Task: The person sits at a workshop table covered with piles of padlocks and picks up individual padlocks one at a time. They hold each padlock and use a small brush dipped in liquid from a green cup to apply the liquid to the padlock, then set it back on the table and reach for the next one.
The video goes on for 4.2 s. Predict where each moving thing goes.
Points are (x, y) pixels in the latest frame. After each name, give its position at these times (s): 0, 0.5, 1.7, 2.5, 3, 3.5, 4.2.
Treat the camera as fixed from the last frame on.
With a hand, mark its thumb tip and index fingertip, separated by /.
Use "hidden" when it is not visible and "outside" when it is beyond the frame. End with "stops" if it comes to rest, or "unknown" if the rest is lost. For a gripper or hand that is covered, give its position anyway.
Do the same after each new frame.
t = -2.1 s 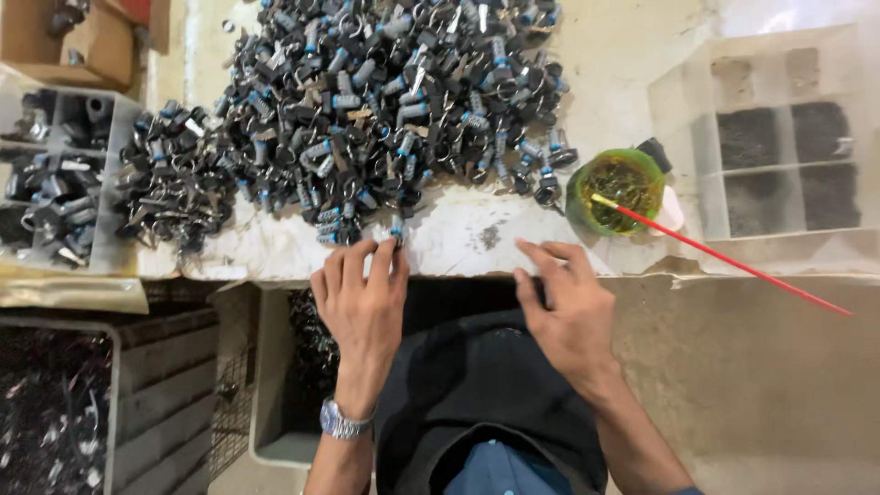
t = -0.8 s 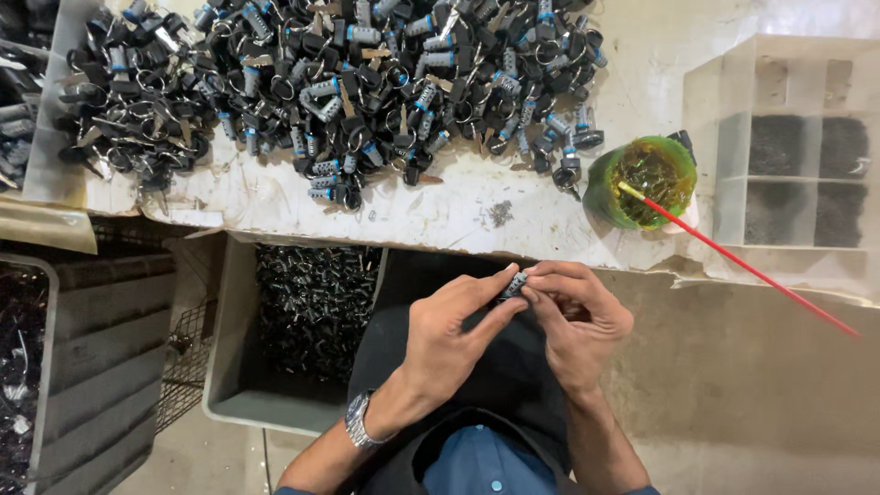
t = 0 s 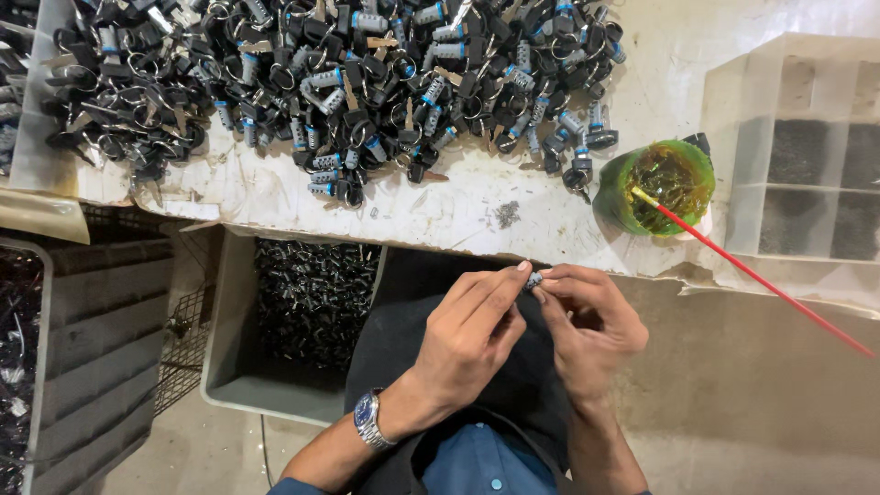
red-handled brush: (751, 272) (789, 299) (757, 263) (757, 263) (757, 263) (757, 263) (677, 315)
grey and blue lock cylinder with keys: hidden hidden hidden (444, 196) (528, 288) (542, 291) (529, 278)
left hand: (515, 308)/(527, 264) (520, 296)/(519, 262) (440, 162)/(432, 135) (453, 211)/(442, 189) (525, 305)/(521, 272) (533, 305)/(534, 286) (524, 296)/(516, 267)
right hand: (540, 289)/(553, 284) (816, 323)/(785, 297) (543, 260)/(549, 237) (543, 275)/(548, 263) (548, 290)/(559, 283) (556, 292)/(568, 285) (726, 331)/(681, 322)

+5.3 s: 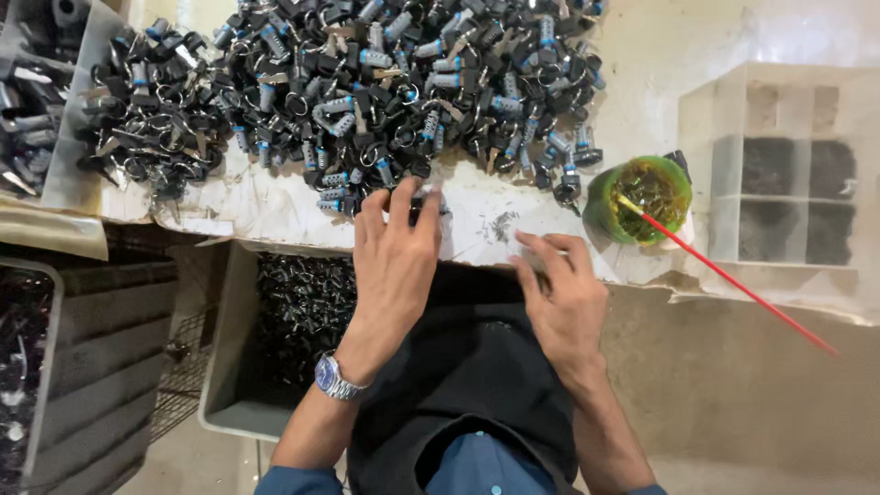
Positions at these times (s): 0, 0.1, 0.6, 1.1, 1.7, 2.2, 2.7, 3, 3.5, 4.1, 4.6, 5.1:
red-handled brush: (727, 275) (727, 275) (727, 275) (727, 275) (745, 300) (723, 321) (719, 272) stops
grey and blue lock cylinder with keys: (415, 208) (417, 208) (499, 273) (522, 293) (531, 292) (519, 285) hidden hidden hidden hidden hidden hidden
grey and blue lock cylinder with keys: hidden hidden hidden hidden hidden hidden hidden (349, 222) (474, 271) (516, 298) (529, 294) (529, 300)
left hand: (425, 231)/(430, 192) (427, 227)/(433, 194) (495, 293)/(491, 260) (513, 313)/(510, 291) (520, 309)/(515, 279) (504, 304)/(495, 275) (335, 222)/(329, 192) (360, 231)/(341, 212) (476, 291)/(470, 260) (511, 312)/(509, 284) (516, 315)/(520, 286) (525, 311)/(523, 284)
right hand: (514, 259)/(520, 235) (525, 252)/(529, 236) (546, 273)/(548, 266) (537, 297)/(549, 293) (767, 311)/(739, 296) (754, 344)/(717, 327) (591, 284)/(599, 279) (504, 288)/(523, 239) (540, 260)/(542, 247) (534, 298)/(544, 291) (538, 302)/(547, 293) (624, 279)/(633, 279)

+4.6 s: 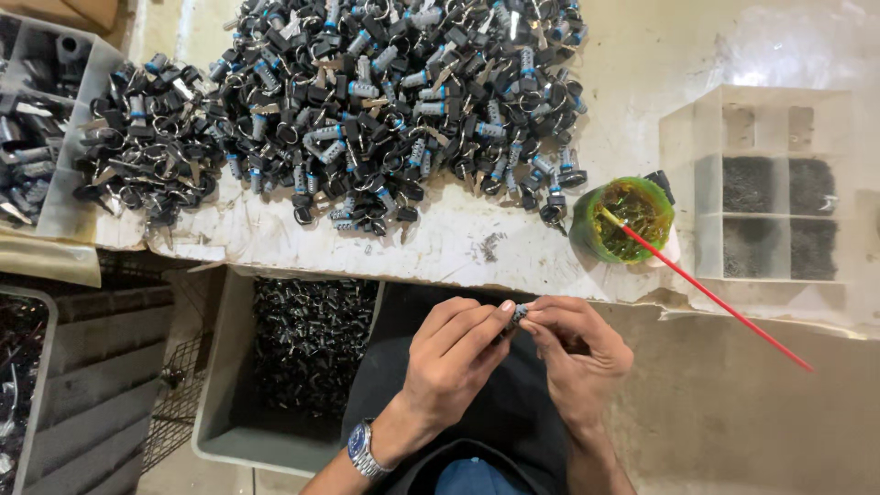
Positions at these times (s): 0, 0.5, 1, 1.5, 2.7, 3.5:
red-handled brush: (705, 289) (705, 289) (641, 336) (679, 273) (707, 290) (699, 333)
grey and blue lock cylinder with keys: (518, 313) (518, 320) (503, 300) hidden hidden hidden
grey and blue lock cylinder with keys: (349, 224) (349, 224) (349, 224) (349, 224) (498, 328) (489, 308)
left hand: (505, 334)/(508, 306) (514, 331)/(511, 303) (502, 315)/(493, 284) (378, 296)/(364, 273) (498, 340)/(491, 316) (489, 323)/(479, 293)
right hand: (529, 321)/(537, 312) (613, 296)/(622, 296) (696, 354)/(662, 347) (684, 296)/(688, 297) (516, 329)/(525, 322) (745, 356)/(704, 344)

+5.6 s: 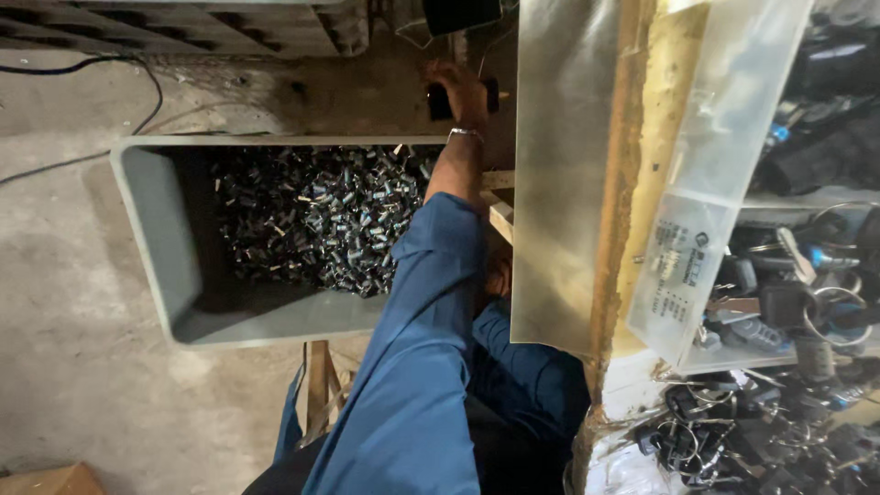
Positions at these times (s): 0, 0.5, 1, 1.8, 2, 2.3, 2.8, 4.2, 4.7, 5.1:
left hand: (487, 65)/(450, 46) (486, 63)/(476, 38) (494, 251)/(504, 213) outside outside outside outside outside outside outside

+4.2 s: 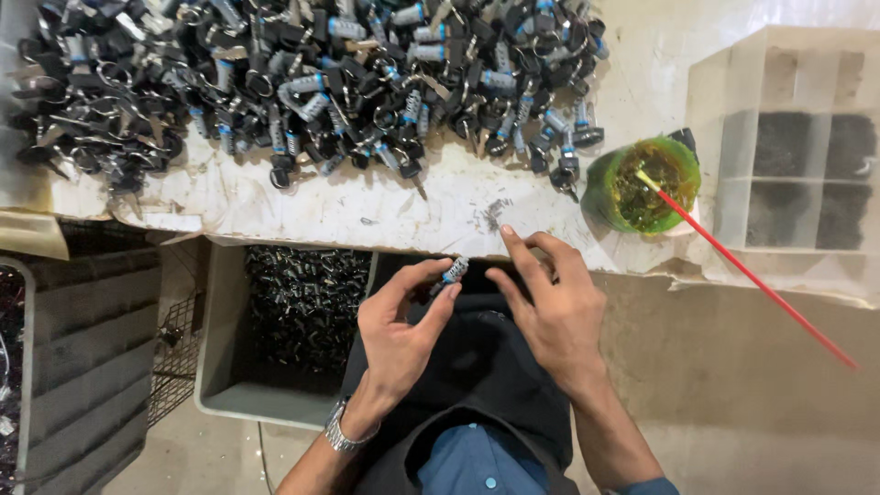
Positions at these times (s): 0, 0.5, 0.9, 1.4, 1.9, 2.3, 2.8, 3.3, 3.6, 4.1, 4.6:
red-handled brush: (747, 269) (747, 269) (747, 269) (747, 269) (674, 306) (735, 274) (733, 260) stops
grey and blue lock cylinder with keys: (454, 271) (493, 292) (498, 292) (505, 293) (523, 279) (481, 282) hidden hidden hidden hidden hidden
grey and blue lock cylinder with keys: (388, 155) (388, 155) (388, 155) (388, 155) (388, 155) (388, 155) (391, 175) (399, 194) (394, 201) (441, 254) (507, 294)
left hand: (456, 291)/(450, 261) (488, 313)/(480, 283) (487, 313)/(485, 293) (502, 311)/(496, 281) (517, 294)/(508, 265) (468, 294)/(458, 273) (411, 195)/(400, 174) (395, 216)/(386, 189) (392, 212)/(383, 191) (444, 268)/(450, 232) (497, 312)/(493, 289)
right hand: (499, 275)/(512, 235) (514, 300)/(520, 289) (512, 300)/(520, 288) (686, 278)/(685, 265) (727, 326)/(691, 314) (792, 316)/(746, 295) (557, 274)/(556, 265) (483, 271)/(495, 231) (508, 251)/(516, 225) (513, 261)/(518, 241) (523, 296)/(531, 291)

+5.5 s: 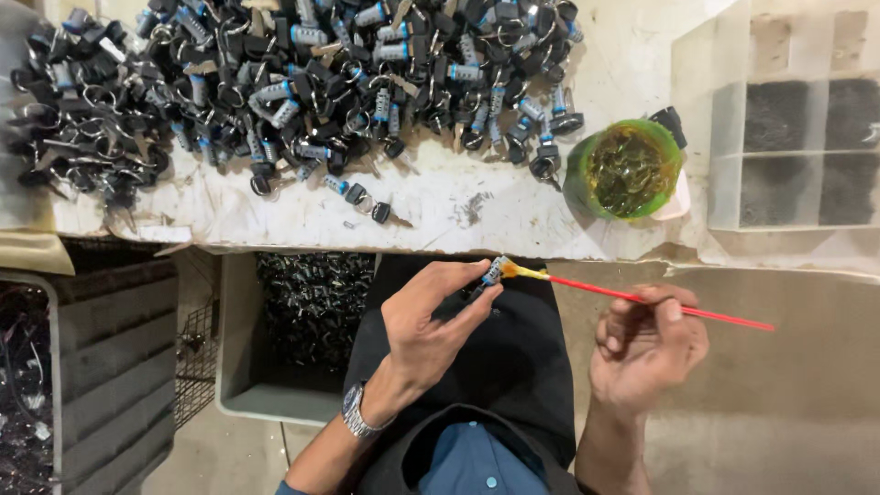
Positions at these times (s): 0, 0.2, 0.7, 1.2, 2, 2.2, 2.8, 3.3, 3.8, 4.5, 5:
red-handled brush: (638, 298) (725, 300) (721, 250) (721, 250) (721, 250) (721, 250) (654, 292) (711, 251) stops
grey and blue lock cylinder with keys: (345, 190) (345, 190) (354, 192) (377, 260) (500, 291) (512, 294) (497, 267) (367, 272) hidden hidden hidden
grey and blue lock cylinder with keys: hidden hidden hidden hidden hidden hidden hidden hidden (360, 151) (493, 275) (486, 274)
left hand: (494, 288)/(481, 258) (477, 292)/(462, 264) (334, 221)/(345, 189) (399, 274)/(394, 247) (495, 306)/(484, 286) (500, 307)/(493, 288) (496, 284)/(482, 256) (381, 273)/(371, 252) (371, 161)/(352, 142) (489, 294)/(479, 266) (484, 291)/(473, 264)
right hand: (678, 307)/(651, 300) (750, 309)/(710, 295) (494, 274)/(503, 245) (499, 279)/(503, 267) (512, 296)/(526, 289) (537, 284)/(546, 275) (693, 293)/(663, 287) (694, 244)/(691, 236) (499, 246)/(504, 215) (514, 276)/(519, 267) (608, 249)/(616, 247)

